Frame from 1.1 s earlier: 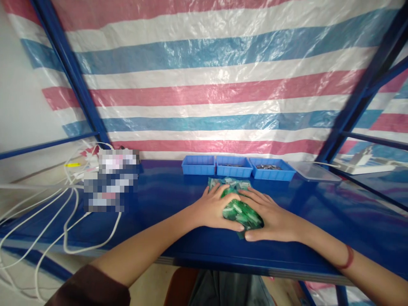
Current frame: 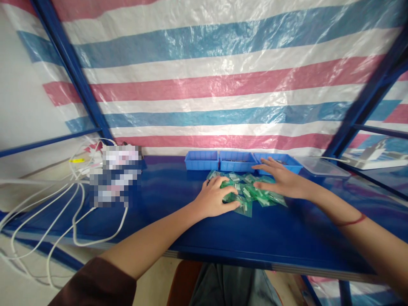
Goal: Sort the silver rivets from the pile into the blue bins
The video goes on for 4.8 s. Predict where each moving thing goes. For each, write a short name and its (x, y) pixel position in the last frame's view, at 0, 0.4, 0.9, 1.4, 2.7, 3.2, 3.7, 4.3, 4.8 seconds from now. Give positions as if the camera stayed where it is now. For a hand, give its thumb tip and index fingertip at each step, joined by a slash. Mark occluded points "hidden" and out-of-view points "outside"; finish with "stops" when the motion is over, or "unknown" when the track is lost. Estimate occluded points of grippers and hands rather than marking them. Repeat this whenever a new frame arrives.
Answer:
blue plastic bin: (238, 162) (236, 161) (244, 149) (252, 166) (249, 171) (229, 172) (230, 174) (249, 137) (232, 155)
left hand: (240, 206)/(237, 196) (239, 205)/(237, 195) (239, 196)/(231, 170) (243, 172)/(220, 146) (228, 183)/(229, 176) (229, 184)/(230, 174) (232, 192)/(236, 183) (236, 193)/(234, 172) (198, 162)/(201, 159)
right hand: (255, 185)/(250, 169) (244, 168)/(241, 164) (258, 156)/(254, 151) unknown

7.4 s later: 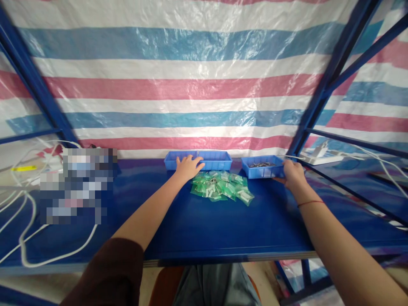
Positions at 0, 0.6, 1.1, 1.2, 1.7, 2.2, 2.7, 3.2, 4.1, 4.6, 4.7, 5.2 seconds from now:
blue plastic bin: hidden (257, 167) (224, 164) (220, 162) (207, 155) (234, 144) (252, 160) stops
pile of silver rivets: hidden (254, 167) (222, 177) (221, 177) (216, 183) (222, 182) (218, 182) stops
left hand: (204, 163)/(202, 159) (228, 192)/(224, 172) (230, 199)/(221, 166) (230, 199)/(221, 165) (228, 193)/(222, 171) (226, 189)/(223, 172) (213, 172)/(216, 170) (201, 165)/(204, 164) (191, 167)/(195, 165) (208, 164)/(207, 164) stops

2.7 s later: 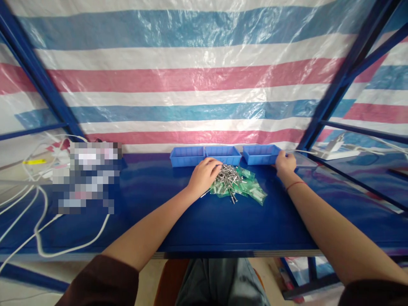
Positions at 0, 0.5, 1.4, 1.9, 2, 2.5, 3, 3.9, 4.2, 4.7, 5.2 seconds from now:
pile of green plastic bags: (236, 185) (236, 185) (236, 185) (236, 185) (236, 185) (236, 185) (236, 185) (227, 188) (229, 190) (232, 189) (233, 190)
left hand: (220, 167)/(223, 165) (208, 159)/(211, 159) (198, 161)/(201, 159) (215, 159)/(213, 158) (214, 159)/(213, 159) (214, 160)/(212, 160) (213, 164)/(214, 159) (222, 190)/(222, 165) (222, 182)/(222, 170) (214, 172)/(218, 165) (224, 182)/(223, 166)

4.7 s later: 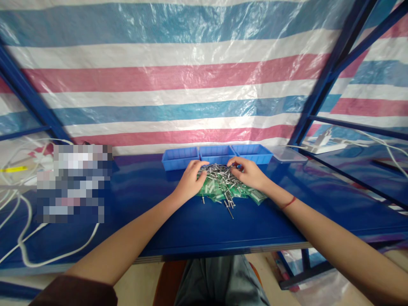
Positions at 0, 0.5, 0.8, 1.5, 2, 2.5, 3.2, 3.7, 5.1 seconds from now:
pile of silver rivets: (220, 176) (222, 178) (223, 177) (223, 177) (222, 178) (220, 179) (216, 181) (216, 181) (213, 181)
small green plastic bag: hidden hidden hidden hidden hidden (209, 175) (206, 163) (205, 164) hidden
left hand: (206, 171)/(210, 164) (216, 181)/(215, 164) (198, 158)/(196, 157) (204, 161)/(206, 154) (221, 207)/(222, 176) (213, 178)/(216, 176) (208, 164)/(209, 162) (208, 167)/(206, 161) (199, 174)/(202, 170)
right hand: (232, 168)/(228, 167) (225, 177)/(221, 166) (231, 159)/(226, 155) (242, 159)/(238, 152) (227, 195)/(220, 174) (223, 176)/(219, 175) (213, 168)/(215, 170) (220, 165)/(214, 154) (206, 183)/(201, 173)

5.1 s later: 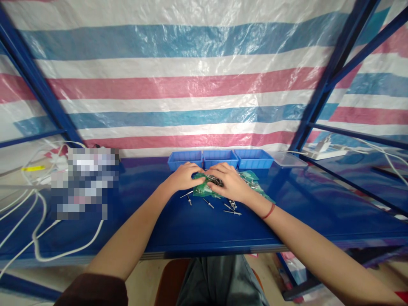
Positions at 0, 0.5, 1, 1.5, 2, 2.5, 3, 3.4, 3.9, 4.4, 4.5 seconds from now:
small green plastic bag: (200, 176) (207, 171) (207, 165) (212, 167) hidden hidden hidden hidden hidden hidden hidden
small green plastic bag: hidden hidden hidden hidden hidden (201, 177) (202, 175) (211, 170) (205, 164) hidden hidden
left hand: (203, 177)/(205, 173) (203, 162)/(204, 170) (208, 168)/(210, 165) (213, 174)/(212, 159) (188, 162)/(187, 156) (206, 177)/(208, 172) (201, 172)/(204, 172) (207, 164)/(210, 166) (212, 165)/(210, 164) (212, 175)/(218, 170) (214, 174)/(219, 166)
right hand: (210, 185)/(204, 175) (211, 177)/(214, 168) (216, 169)/(216, 168) (219, 167)/(219, 164) (229, 165)/(224, 161) (240, 179)/(234, 174) (233, 173)/(230, 174) (216, 172)/(219, 176) (218, 176)/(211, 171) (218, 167)/(220, 166) (219, 167)/(220, 165)

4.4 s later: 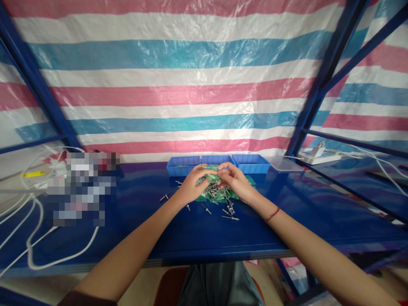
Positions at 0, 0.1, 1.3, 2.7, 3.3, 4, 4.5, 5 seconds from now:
small green plastic bag: (213, 172) (214, 171) (217, 172) (188, 160) (188, 178) (176, 186) hidden hidden
left hand: (210, 180)/(216, 175) (212, 179)/(217, 172) (215, 179)/(213, 167) (188, 160)/(189, 155) (191, 170)/(191, 168) (185, 180)/(182, 180) (180, 168)/(177, 163) (183, 168)/(178, 166)
right hand: (216, 172)/(218, 171) (217, 173)/(217, 170) (224, 173)/(223, 169) (240, 167)/(236, 165) (246, 199)/(246, 188) (246, 195)/(244, 184) (243, 191)/(242, 183) (242, 190)/(242, 184)

